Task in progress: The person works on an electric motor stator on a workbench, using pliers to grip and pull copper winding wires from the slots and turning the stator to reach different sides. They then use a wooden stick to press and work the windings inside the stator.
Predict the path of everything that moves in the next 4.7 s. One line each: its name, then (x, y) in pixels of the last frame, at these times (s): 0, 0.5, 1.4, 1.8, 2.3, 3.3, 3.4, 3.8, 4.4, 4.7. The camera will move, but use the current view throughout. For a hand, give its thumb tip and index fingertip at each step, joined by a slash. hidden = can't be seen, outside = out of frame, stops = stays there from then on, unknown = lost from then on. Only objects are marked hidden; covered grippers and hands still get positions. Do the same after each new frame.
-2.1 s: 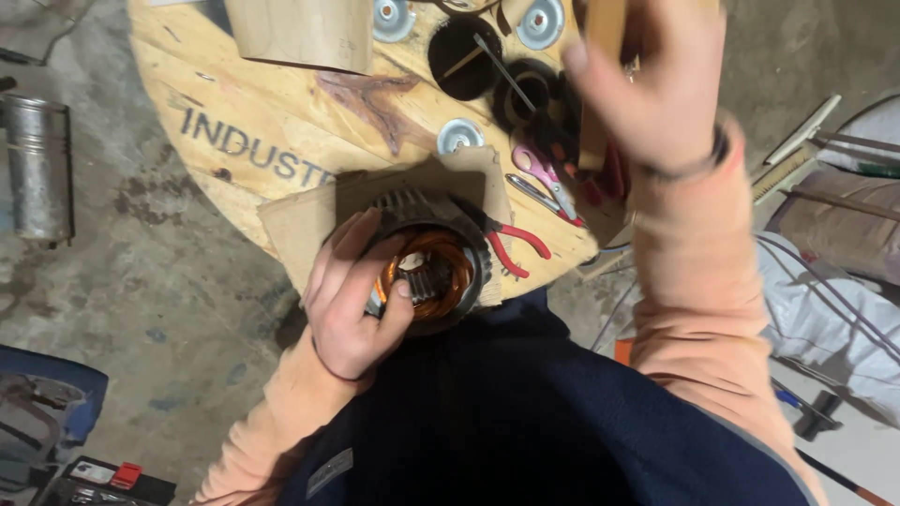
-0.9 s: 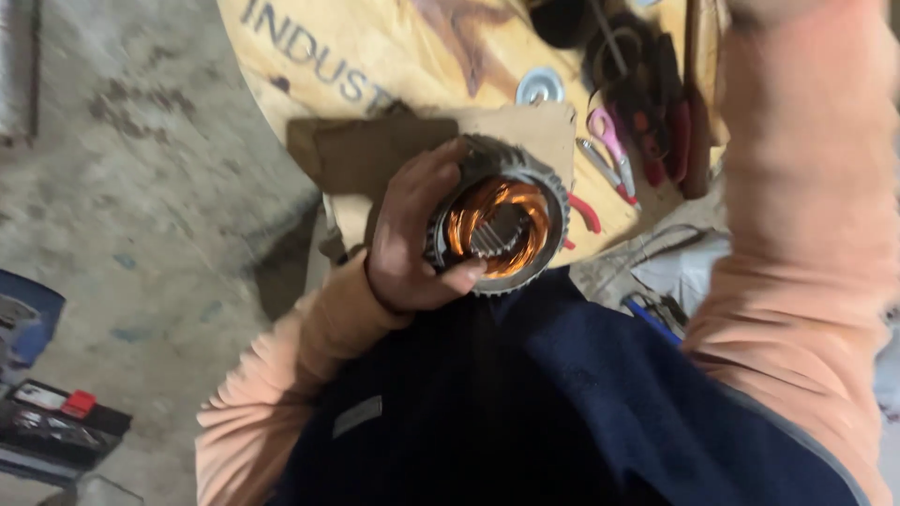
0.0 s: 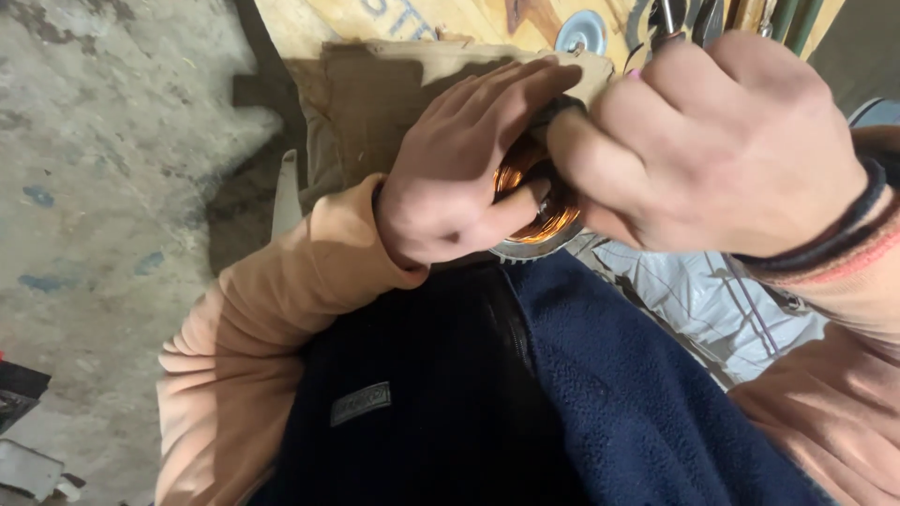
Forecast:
motor stator with copper windings: (537, 186) (549, 183) (542, 179) (554, 181) (556, 166) (536, 134) (535, 128) (549, 138) (558, 139) (574, 122)
flat wooden stick: hidden hidden (576, 142) (596, 132) (577, 144) (557, 125) (553, 124) (604, 139) (767, 140) (764, 115)
left hand: (544, 183)/(562, 64) (536, 170)/(545, 52) (523, 180)/(544, 73) (543, 182)/(539, 113) (541, 178)/(552, 79) (536, 198)/(528, 56) (537, 193)/(523, 59) (553, 212)/(547, 57) (487, 232)/(582, 41) (545, 218)/(515, 87)
right hand: (563, 177)/(571, 116) (571, 123)/(611, 92) (589, 154)/(621, 134) (633, 138)/(653, 97) (608, 162)/(599, 143) (586, 157)/(562, 133) (595, 144)/(563, 127) (653, 198)/(638, 150) (765, 186)/(816, 110) (756, 76)/(741, 37)

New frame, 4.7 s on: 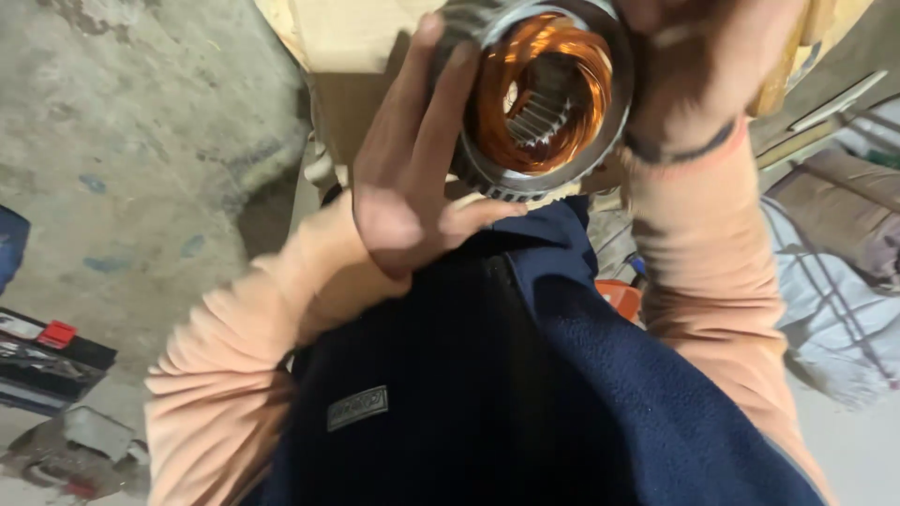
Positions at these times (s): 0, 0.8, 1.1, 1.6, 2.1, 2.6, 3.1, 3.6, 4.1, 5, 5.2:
motor stator with copper windings: (537, 93) (581, 96) (605, 97) (606, 90) (597, 59) (591, 50) (588, 42) (583, 43) (585, 51) (610, 63) (606, 66)
flat wooden stick: (780, 63) (618, 154) (621, 147) (596, 172) (575, 177) (578, 171) (571, 177) (554, 171) (545, 183) (583, 186) (579, 189)
left hand: (519, 204)/(451, 58) (492, 157)/(563, 82) (532, 131)/(572, 89) (508, 122)/(562, 91) (541, 158)/(562, 96) (526, 111)/(563, 95) (527, 129)/(557, 93) (516, 110)/(560, 91) (520, 125)/(555, 99) (511, 106)/(579, 100) (529, 103)/(581, 91)
right hand: (766, 13)/outside (642, 202)/(645, 160) (626, 182)/(630, 140) (606, 199)/(621, 173) (579, 206)/(588, 188) (576, 199)/(586, 173) (579, 197)/(598, 184) (547, 210)/(568, 171) (564, 205)/(567, 187) (587, 211)/(606, 198) (583, 210)/(607, 207)

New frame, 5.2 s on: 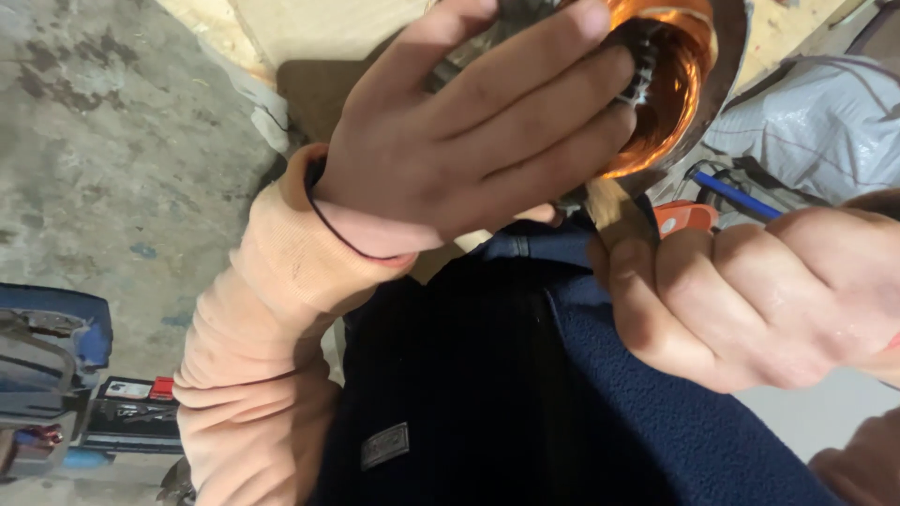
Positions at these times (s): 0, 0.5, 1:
motor stator with copper windings: (626, 73) (632, 97) (644, 99)
flat wooden stick: (616, 214) (622, 207) (645, 194)
left hand: (535, 136)/(597, 109) (566, 168)/(613, 106) (567, 170)/(615, 108)
right hand: (625, 236)/(654, 234) (645, 226)/(637, 218) (658, 243)/(666, 216)

